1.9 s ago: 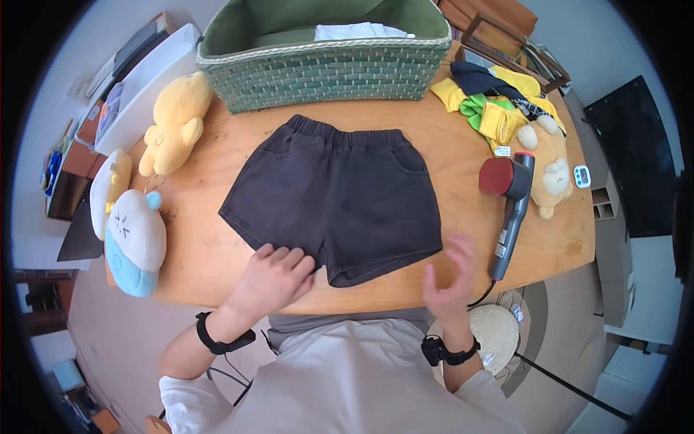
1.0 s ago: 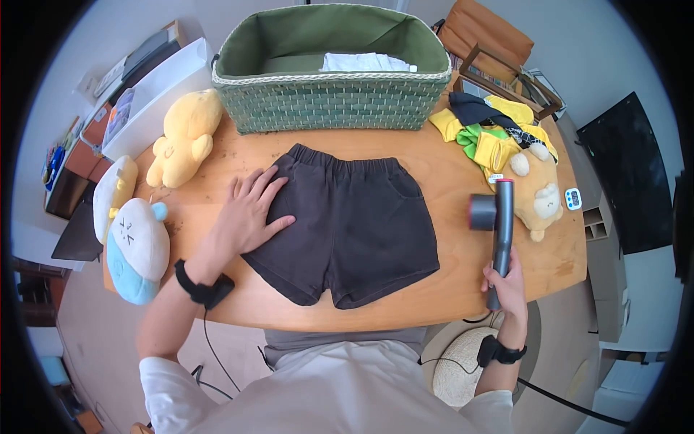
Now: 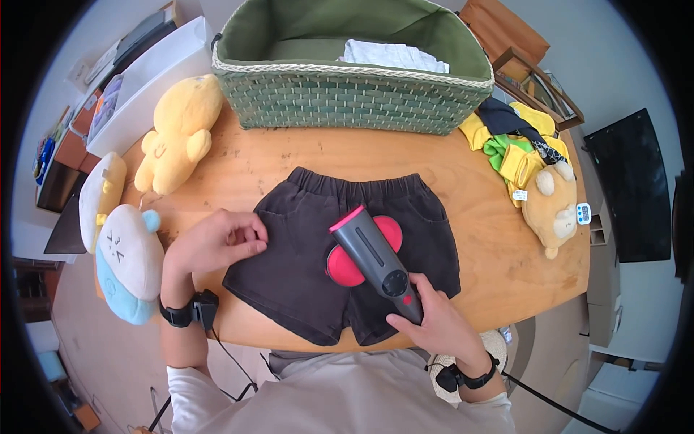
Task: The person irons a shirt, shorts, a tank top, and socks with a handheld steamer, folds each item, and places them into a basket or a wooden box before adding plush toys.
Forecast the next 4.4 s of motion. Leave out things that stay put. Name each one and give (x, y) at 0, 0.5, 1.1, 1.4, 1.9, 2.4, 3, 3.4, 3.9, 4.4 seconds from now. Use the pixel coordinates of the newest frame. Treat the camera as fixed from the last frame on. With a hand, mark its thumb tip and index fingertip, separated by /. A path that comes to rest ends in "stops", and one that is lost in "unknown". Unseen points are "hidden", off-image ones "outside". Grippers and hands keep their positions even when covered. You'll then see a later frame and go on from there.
gray and pink handheld steamer: (373, 256) (359, 232) (306, 214) (273, 203) (330, 185) (335, 195) (313, 164) (354, 220) (374, 219) (312, 164)
left hand: (261, 249)/(259, 243) (250, 233)/(244, 234) (222, 223)/(215, 225) (213, 221)/(206, 224) (238, 254)/(241, 251) (299, 301)/(316, 274) (295, 299)/(312, 276) (287, 295)/(297, 281) (284, 293)/(290, 283) (284, 293)/(286, 287)
right hand: (390, 318)/(403, 282) (378, 300)/(390, 282) (335, 280)/(348, 259) (303, 267)/(320, 250) (341, 258)/(353, 243) (347, 257)/(357, 248) (325, 222)/(339, 220) (369, 284)/(373, 267) (383, 283)/(388, 265) (328, 223)/(341, 222)

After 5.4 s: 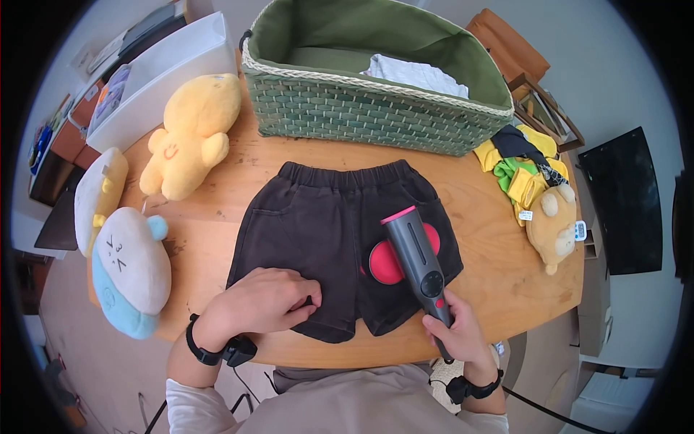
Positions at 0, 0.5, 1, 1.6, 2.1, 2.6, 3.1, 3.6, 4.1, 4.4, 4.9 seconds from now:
gray and pink handheld steamer: (416, 260) (421, 200) (424, 261) (448, 295) (413, 287) (434, 303) (397, 294) (394, 303) (333, 265) (351, 311) (300, 263)
left hand: (309, 310)/(311, 304) (308, 311)/(309, 305) (309, 311)/(311, 304) (301, 318)/(308, 309) (261, 230)/(261, 229) (261, 226)/(261, 228) (261, 226)/(260, 230) (260, 220)/(261, 219) (252, 199)/(264, 204) (255, 204)/(265, 205) (223, 173)/(253, 192)
right hand: (419, 318)/(421, 303) (422, 256)/(423, 250) (435, 319)/(434, 302) (455, 353)/(454, 328) (431, 345)/(432, 325) (451, 359)/(450, 335) (420, 353)/(421, 329) (424, 361)/(419, 331) (361, 326)/(367, 305) (383, 366)/(386, 341) (326, 332)/(333, 317)

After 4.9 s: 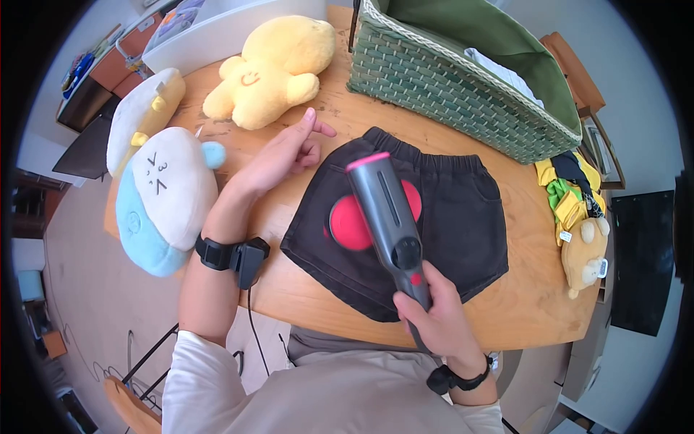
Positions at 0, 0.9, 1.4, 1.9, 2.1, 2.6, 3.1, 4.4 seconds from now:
dark gray shorts: (418, 222) (418, 222) (418, 222) (418, 222) (418, 222) (418, 222) (418, 222) (437, 233)
gray and pink handheld steamer: (388, 222) (505, 243) (508, 281) (544, 286) (550, 279) stops
left hand: (316, 112)/(335, 142) (328, 126)/(343, 146) (336, 141)/(342, 152) (336, 145)/(340, 151) (336, 146)/(341, 151) (341, 151)/(343, 153) (341, 158)/(343, 154) (282, 145)/(302, 133)
right hand: (390, 300)/(397, 287) (490, 303)/(493, 282) (498, 337)/(512, 313) (530, 329)/(534, 315) (543, 316)/(534, 307) (544, 299)/(546, 301) (523, 274)/(528, 271) (536, 229)/(531, 245)

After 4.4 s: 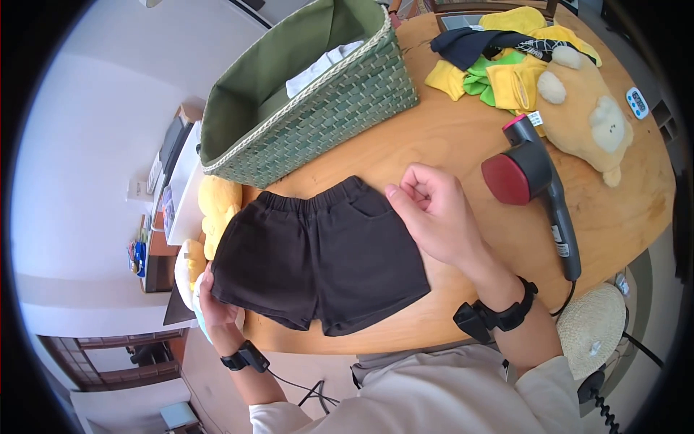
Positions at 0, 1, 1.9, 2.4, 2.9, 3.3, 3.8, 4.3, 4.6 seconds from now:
dark gray shorts: (320, 258) (369, 261) (371, 263) (328, 242) (355, 236) (268, 189) (327, 64) stops
left hand: (208, 272)/(221, 256) (348, 278)/(340, 237) (327, 312)/(342, 297) (293, 263)/(295, 249) (350, 274)/(348, 232) (243, 214)/(239, 179) (310, 69)/(308, 61) (324, 41)/(321, 37) (407, 171)/(408, 167)
right hand: (388, 189)/(409, 204) (395, 230)/(400, 210) (427, 245)/(401, 220) (384, 250)/(392, 235) (381, 221)/(391, 197) (392, 179)/(402, 167) (376, 202)/(386, 193) (373, 215)/(385, 207) (375, 219)/(387, 208)

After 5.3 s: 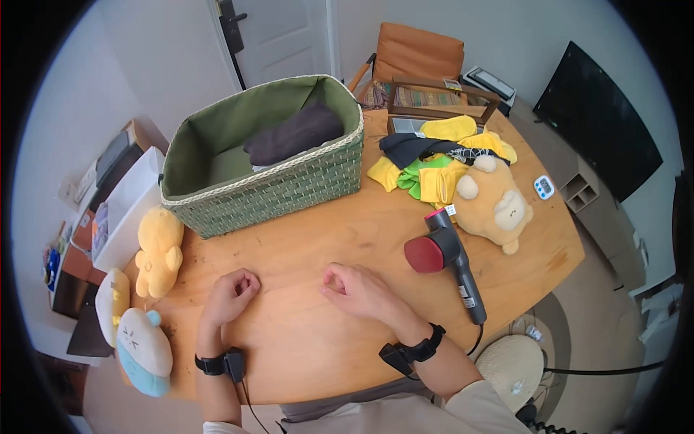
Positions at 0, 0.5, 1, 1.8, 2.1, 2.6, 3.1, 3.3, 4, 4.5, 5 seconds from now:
navy T-shirt with bear print: (420, 148) (420, 148) (420, 148) (420, 148) (420, 148) (420, 148) (436, 134) (443, 98) (294, 290) (295, 291) (323, 335)
left hand: (256, 287)/(255, 288) (255, 292)/(252, 290) (255, 293)/(253, 291) (256, 292)/(255, 289) (255, 292)/(253, 290) (256, 290)/(253, 290) (255, 291)/(253, 291) (255, 292)/(253, 291) (268, 363)/(278, 323) (304, 370)/(303, 373) (290, 403)/(292, 402)
right hand: (325, 289)/(333, 282) (325, 284)/(333, 281) (326, 285)/(332, 282) (498, 173)/(498, 162) (484, 204)/(489, 178) (497, 170)/(491, 168) (488, 131)/(484, 113) (494, 91)/(497, 62) (345, 306)/(343, 246) (323, 380)/(314, 364) (414, 380)/(415, 372)

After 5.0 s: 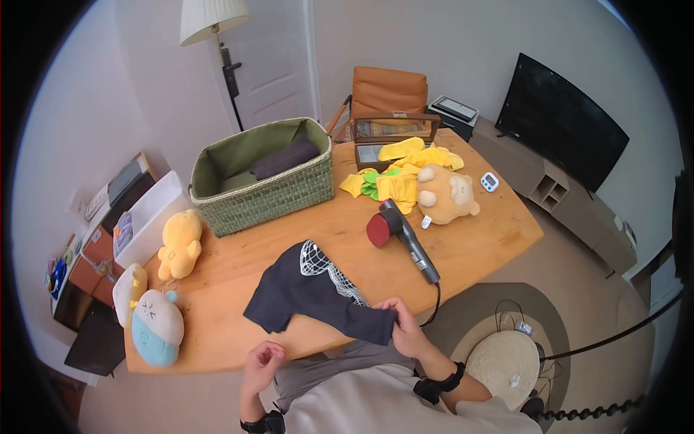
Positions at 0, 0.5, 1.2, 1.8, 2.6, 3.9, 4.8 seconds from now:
navy T-shirt with bear print: (309, 293) (309, 288) (310, 284) (330, 294) (293, 233) (292, 279) (290, 294)
left hand: (283, 352)/(284, 353) (282, 315)/(274, 315) (287, 304)/(282, 298) (305, 294)/(294, 277) (194, 228)/(184, 230) (266, 354)/(267, 347) (211, 326)/(208, 310)
right hand: (378, 317)/(379, 310) (350, 307)/(345, 296) (303, 312)/(301, 299) (345, 275)/(332, 272) (365, 157)/(362, 152) (352, 309)/(350, 303) (397, 256)/(404, 245)

